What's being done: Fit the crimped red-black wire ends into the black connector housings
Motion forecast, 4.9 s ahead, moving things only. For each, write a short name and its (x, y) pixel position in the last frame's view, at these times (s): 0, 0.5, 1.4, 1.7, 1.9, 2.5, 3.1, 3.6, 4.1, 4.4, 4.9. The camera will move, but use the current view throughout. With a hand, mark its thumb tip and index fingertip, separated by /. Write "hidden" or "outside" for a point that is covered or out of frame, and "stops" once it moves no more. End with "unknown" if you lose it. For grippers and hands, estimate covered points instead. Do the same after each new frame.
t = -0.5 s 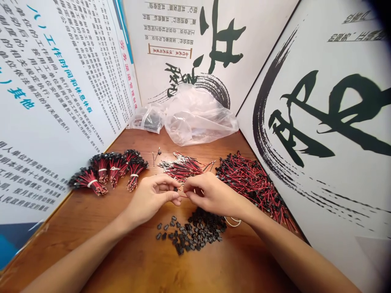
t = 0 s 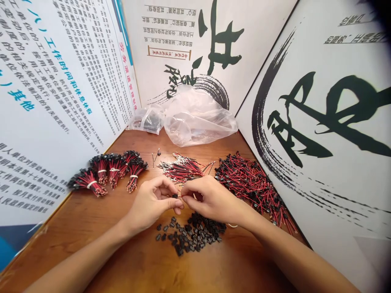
small black connector housing: (175, 196) (176, 197) (179, 194) (179, 192) (183, 200) (178, 194) (178, 195) (168, 180) (170, 180) (171, 183) (176, 190)
left hand: (185, 202)/(174, 195) (186, 203)/(172, 198) (184, 199)/(182, 194) (182, 195)/(181, 194) (185, 203)/(183, 205) (178, 195)/(181, 196) (178, 195)/(180, 198) (169, 181)/(168, 180) (172, 183)/(169, 179) (173, 184)/(174, 181) (176, 189)/(180, 189)
right hand: (186, 198)/(185, 205) (186, 198)/(185, 206) (186, 193)/(186, 197) (186, 190)/(187, 195) (187, 193)/(188, 197) (182, 194)/(186, 196) (181, 196)/(185, 199) (194, 170)/(193, 173) (193, 173)/(192, 176) (191, 175)/(191, 179) (191, 174)/(194, 177)

